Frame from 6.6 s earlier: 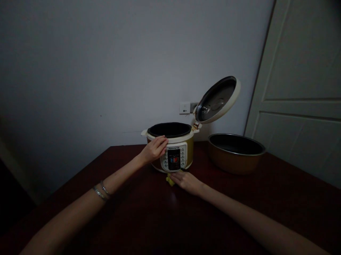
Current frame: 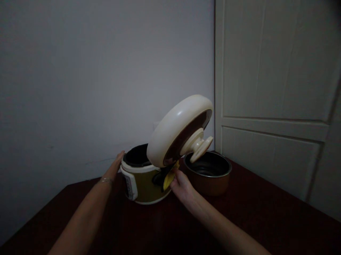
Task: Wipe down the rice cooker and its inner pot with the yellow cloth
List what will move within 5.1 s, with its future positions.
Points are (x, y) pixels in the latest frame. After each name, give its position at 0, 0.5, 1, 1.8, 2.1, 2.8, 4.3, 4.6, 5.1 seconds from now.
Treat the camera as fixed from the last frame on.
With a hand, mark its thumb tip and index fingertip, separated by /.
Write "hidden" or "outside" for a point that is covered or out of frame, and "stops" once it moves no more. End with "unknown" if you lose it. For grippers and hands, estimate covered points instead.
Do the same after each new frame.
yellow cloth: hidden (170, 186) (140, 185) (139, 182) (150, 203) (156, 202) (176, 173) (175, 168) (166, 183)

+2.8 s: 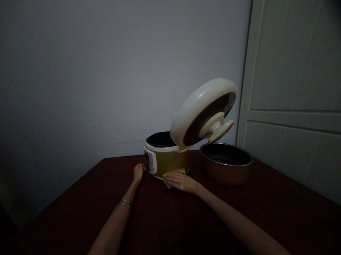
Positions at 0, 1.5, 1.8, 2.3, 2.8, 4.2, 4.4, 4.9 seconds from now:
yellow cloth: (173, 177) (192, 159) (191, 154) (182, 164) (166, 161) (170, 163) (168, 162) (173, 174)
left hand: (141, 165)/(144, 166) (142, 164)/(145, 166) (142, 165)/(145, 166) (142, 165)/(145, 166) (140, 165)/(143, 166) (164, 167)/(172, 159) (162, 166)/(169, 158) (169, 184)/(175, 174)
right hand: (172, 183)/(165, 181) (192, 159)/(190, 154) (190, 153)/(189, 147) (184, 167)/(184, 155) (169, 169)/(160, 162) (192, 182)/(186, 176) stops

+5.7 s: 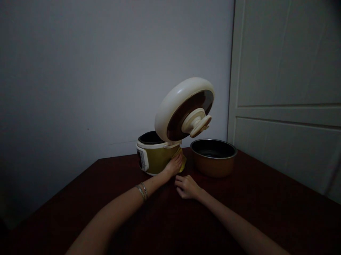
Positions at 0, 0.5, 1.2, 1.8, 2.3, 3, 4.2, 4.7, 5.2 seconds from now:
yellow cloth: (181, 161) (181, 147) (166, 160) (154, 158) (156, 161) (179, 160) (160, 164) (143, 146) (138, 151)
left hand: (181, 167)/(183, 159) (185, 159)/(187, 154) (162, 169)/(170, 161) (149, 169)/(156, 158) (154, 176)/(161, 165) (183, 169)/(185, 161) (164, 175)/(169, 165) (148, 152)/(140, 142) (140, 152)/(131, 147)

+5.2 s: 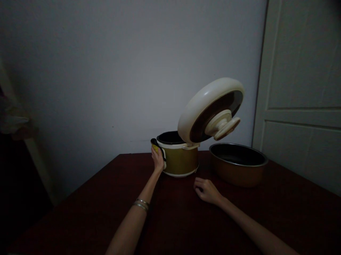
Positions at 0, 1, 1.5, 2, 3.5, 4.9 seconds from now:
yellow cloth: (157, 149) hidden hidden (158, 148) (192, 170) (254, 165)
right hand: (199, 188)/(197, 192) (198, 189)/(197, 193) (198, 189)/(197, 193) (198, 189)/(196, 193) (200, 165)/(199, 156) (259, 153)/(253, 152)

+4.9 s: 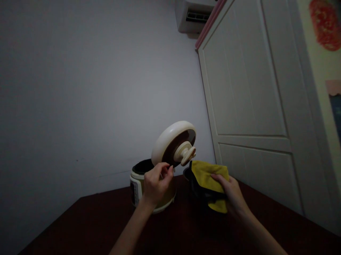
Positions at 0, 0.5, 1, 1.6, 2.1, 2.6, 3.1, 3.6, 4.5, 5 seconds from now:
yellow cloth: (209, 184) (188, 201) (174, 180) (158, 196) (165, 207) (178, 205) (177, 206) (177, 208) (178, 205) (178, 200)
left hand: (170, 168)/(169, 168) (165, 165)/(166, 166) (118, 175)/(123, 173) (129, 186)/(131, 185) (121, 184)/(124, 183) (163, 177)/(164, 177) (189, 173)/(190, 172) (193, 167)/(200, 157) (192, 156)/(191, 155) (185, 154)/(188, 151)
right hand: (210, 174)/(208, 174) (186, 190)/(184, 190) (173, 186)/(173, 174) (154, 208)/(145, 201) (167, 223)/(156, 217) (177, 218)/(166, 210) (174, 207)/(169, 207) (177, 207)/(173, 206) (180, 203)/(175, 202) (179, 198)/(175, 196)

